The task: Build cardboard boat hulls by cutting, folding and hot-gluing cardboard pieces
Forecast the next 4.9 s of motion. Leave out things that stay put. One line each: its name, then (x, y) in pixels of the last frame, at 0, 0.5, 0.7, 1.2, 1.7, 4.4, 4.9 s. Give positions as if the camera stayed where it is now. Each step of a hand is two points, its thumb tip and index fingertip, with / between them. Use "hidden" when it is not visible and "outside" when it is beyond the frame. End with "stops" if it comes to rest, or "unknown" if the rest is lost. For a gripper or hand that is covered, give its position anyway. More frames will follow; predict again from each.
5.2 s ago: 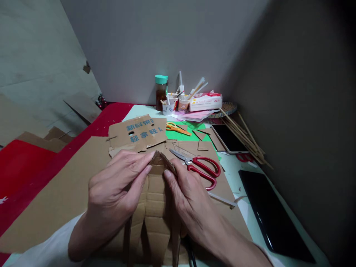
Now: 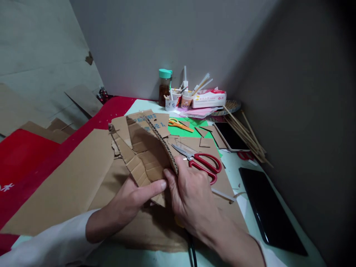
folded cardboard boat hull: (147, 157) (152, 154) (144, 150) (154, 153) (152, 162) hidden (97, 123)
left hand: (167, 180)/(172, 190) (145, 157)/(150, 153) (141, 160)/(138, 147) (162, 164)/(163, 155) (170, 190)/(166, 199) unknown
right hand: (168, 171)/(166, 175) (167, 170)/(163, 171) (163, 179)/(157, 183) (169, 161)/(168, 163) (168, 173)/(166, 173) (186, 164)/(184, 166) (185, 175)/(188, 175)

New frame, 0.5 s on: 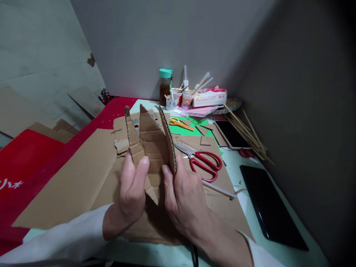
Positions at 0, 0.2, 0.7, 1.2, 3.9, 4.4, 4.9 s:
folded cardboard boat hull: (152, 152) (145, 148) (155, 151) (153, 160) hidden (100, 123) (131, 134)
left hand: (147, 154)/(151, 151) (142, 157)/(140, 146) (162, 161)/(163, 153) (171, 186)/(167, 195) unknown
right hand: (168, 167)/(164, 168) (164, 175)/(158, 179) (170, 158)/(168, 161) (169, 170)/(166, 170) (186, 161)/(184, 163) (185, 172)/(188, 172) (153, 147)/(151, 146)

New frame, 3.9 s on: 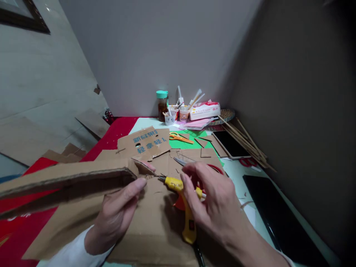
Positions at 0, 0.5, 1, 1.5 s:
folded cardboard boat hull: hidden (108, 150) (135, 157) (138, 147)
right hand: (186, 178)/(184, 180) (186, 189)/(190, 188) (155, 168)/(153, 166) (153, 168)/(162, 172)

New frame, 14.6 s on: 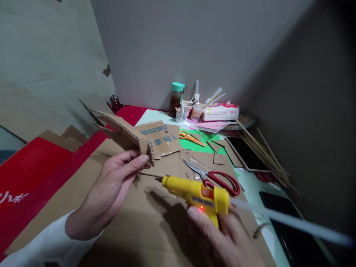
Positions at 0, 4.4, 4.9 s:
folded cardboard boat hull: (122, 133) (123, 166) (107, 185)

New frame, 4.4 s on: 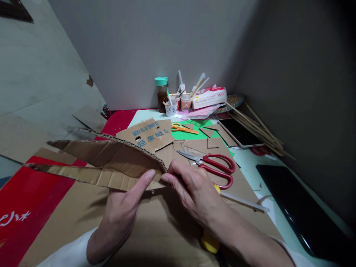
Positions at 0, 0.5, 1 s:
folded cardboard boat hull: (108, 165) (93, 184) (211, 211)
right hand: (164, 176)/(173, 186) (156, 187)/(158, 171) unknown

